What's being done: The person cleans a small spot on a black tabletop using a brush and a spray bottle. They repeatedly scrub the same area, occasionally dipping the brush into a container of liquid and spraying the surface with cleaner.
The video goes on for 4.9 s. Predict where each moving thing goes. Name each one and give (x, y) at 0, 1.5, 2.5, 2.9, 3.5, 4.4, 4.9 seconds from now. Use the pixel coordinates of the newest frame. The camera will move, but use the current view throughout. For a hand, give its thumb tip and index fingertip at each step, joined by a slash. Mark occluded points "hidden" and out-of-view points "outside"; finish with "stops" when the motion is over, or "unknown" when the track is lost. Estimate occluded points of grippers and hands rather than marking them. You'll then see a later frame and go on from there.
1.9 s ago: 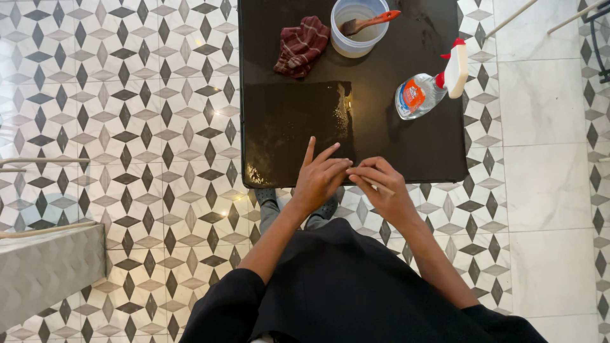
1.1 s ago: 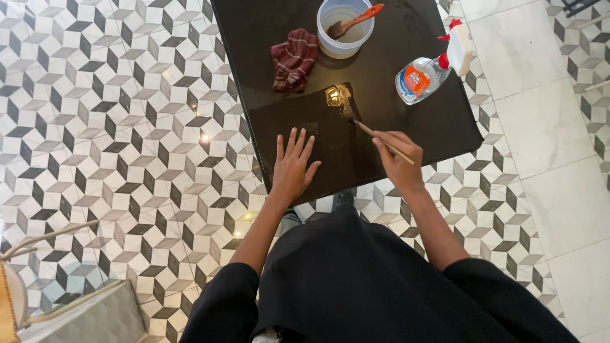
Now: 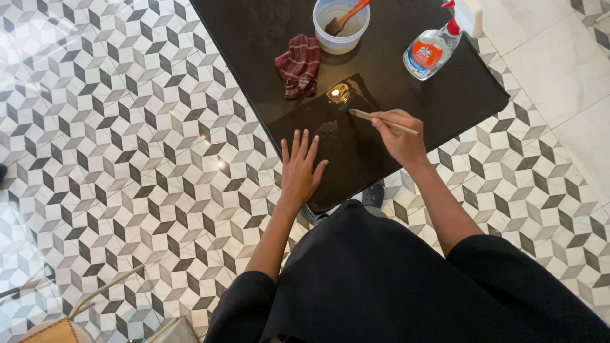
thin wooden-handled brush: (380, 121) (373, 109) (385, 126) (384, 133) (397, 131) (391, 121) (386, 122)
right hand: (375, 119)/(375, 113) (365, 109)/(366, 102) (378, 127)/(378, 121) (379, 133)/(379, 126) (391, 132)/(391, 126) (384, 122)/(385, 116) (380, 122)/(381, 117)

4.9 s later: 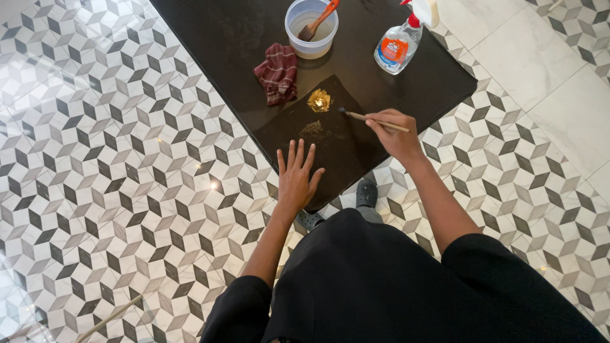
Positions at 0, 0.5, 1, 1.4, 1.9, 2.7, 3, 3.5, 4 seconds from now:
thin wooden-handled brush: (374, 120) (363, 137) (356, 136) (348, 142) (340, 138) (324, 144) (309, 152) (331, 155) (340, 147)
left hand: (322, 169)/(312, 144) (314, 170)/(302, 146) (299, 173)/(285, 149) (296, 173)/(281, 150) (293, 177)/(277, 156) (290, 181)/(272, 160) (293, 183)/(273, 162) (295, 182)/(275, 162) (301, 184)/(281, 164)
right hand: (369, 121)/(369, 116) (358, 138)/(356, 133) (348, 138)/(347, 133) (340, 144)/(339, 139) (334, 141)/(332, 134) (317, 150)/(313, 142) (304, 159)/(300, 151) (327, 161)/(322, 153) (331, 154)/(327, 147)

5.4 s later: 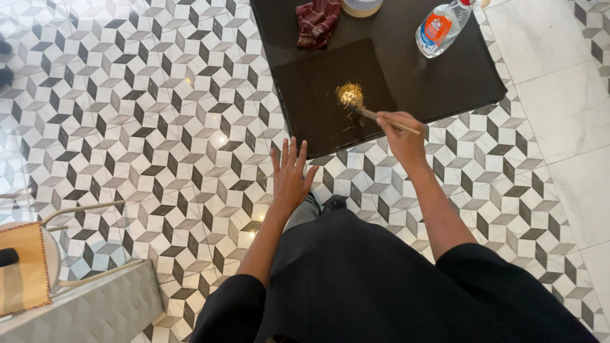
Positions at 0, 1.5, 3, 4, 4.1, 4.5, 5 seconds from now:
thin wooden-handled brush: (385, 120) (379, 131) (368, 151) (391, 151) (385, 155) (378, 155) (389, 142)
left hand: (316, 166)/(303, 141) (325, 162)/(315, 135) (307, 166)/(294, 143) (323, 164)/(315, 140) stops
right hand: (376, 121)/(376, 117) (373, 133)/(373, 126) (361, 152)/(359, 146) (387, 151)/(387, 146) (381, 156)/(382, 150) (372, 155)/(373, 150) (381, 141)/(382, 136)

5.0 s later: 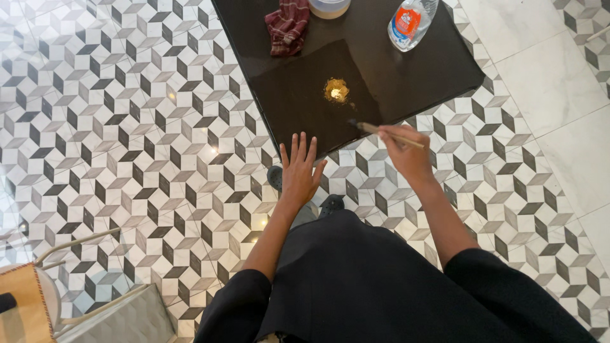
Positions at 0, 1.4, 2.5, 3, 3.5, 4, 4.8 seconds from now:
thin wooden-handled brush: (386, 134) (404, 150) (371, 149) (350, 129) (339, 113) (345, 120) (326, 115)
left hand: (324, 161)/(313, 138) (325, 165)/(314, 142) (321, 174)/(305, 153) (307, 159)/(291, 136) (296, 150)/(283, 126) (290, 149)/(278, 124) (286, 148)/(275, 124)
right hand: (378, 134)/(378, 129) (398, 149)/(397, 143) (366, 148)/(366, 144) (344, 130)/(344, 126) (333, 113)/(333, 109) (338, 117)/(340, 114) (319, 115)/(320, 111)

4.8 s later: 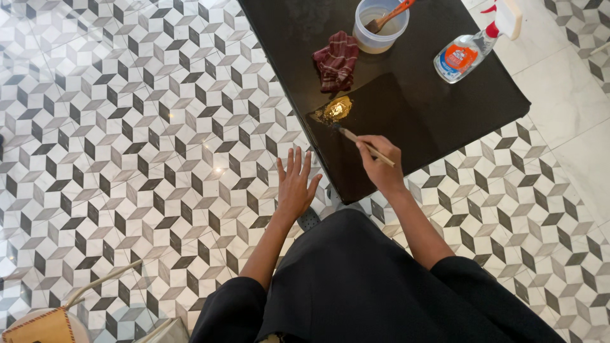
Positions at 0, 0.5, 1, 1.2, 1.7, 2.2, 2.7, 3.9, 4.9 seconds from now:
thin wooden-handled brush: (364, 145) (355, 134) (346, 145) (360, 135) (361, 139) (370, 140) (386, 136) (353, 147) (359, 160)
right hand: (358, 144)/(357, 140) (349, 134)/(348, 128) (341, 144)/(340, 139) (355, 134)/(354, 130) (358, 135)/(358, 130) (366, 138)/(366, 133) (375, 134)/(374, 129) (347, 151)/(345, 143) (352, 162)/(349, 154)

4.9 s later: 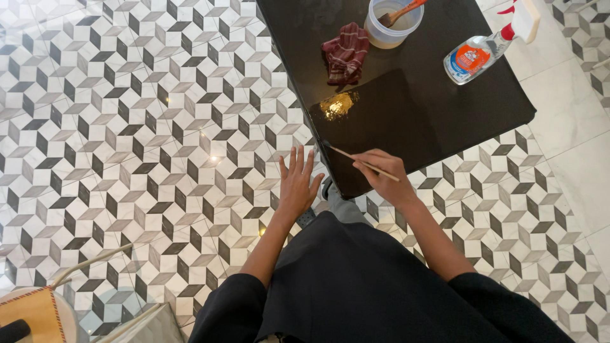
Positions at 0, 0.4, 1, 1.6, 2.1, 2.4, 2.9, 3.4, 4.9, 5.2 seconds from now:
thin wooden-handled brush: (361, 162) (352, 131) (372, 169) (381, 176) (389, 171) (387, 161) (386, 160) (385, 173) (426, 153) (421, 169)
left hand: (322, 174)/(310, 150) (324, 177)/(312, 152) (330, 178)/(316, 155) (341, 183)/(325, 162) (343, 184)/(326, 163) (345, 184)/(327, 164) (345, 183)/(328, 162) (347, 184)/(329, 163) (347, 184)/(333, 161) (347, 183)/(335, 159)
right hand: (354, 164)/(352, 155) (345, 133)/(345, 124) (365, 174)/(362, 165) (376, 179)/(373, 171) (384, 174)/(381, 165) (382, 164)/(380, 156) (382, 163)/(381, 155) (381, 174)/(378, 167) (421, 154)/(422, 147) (415, 167)/(415, 159)

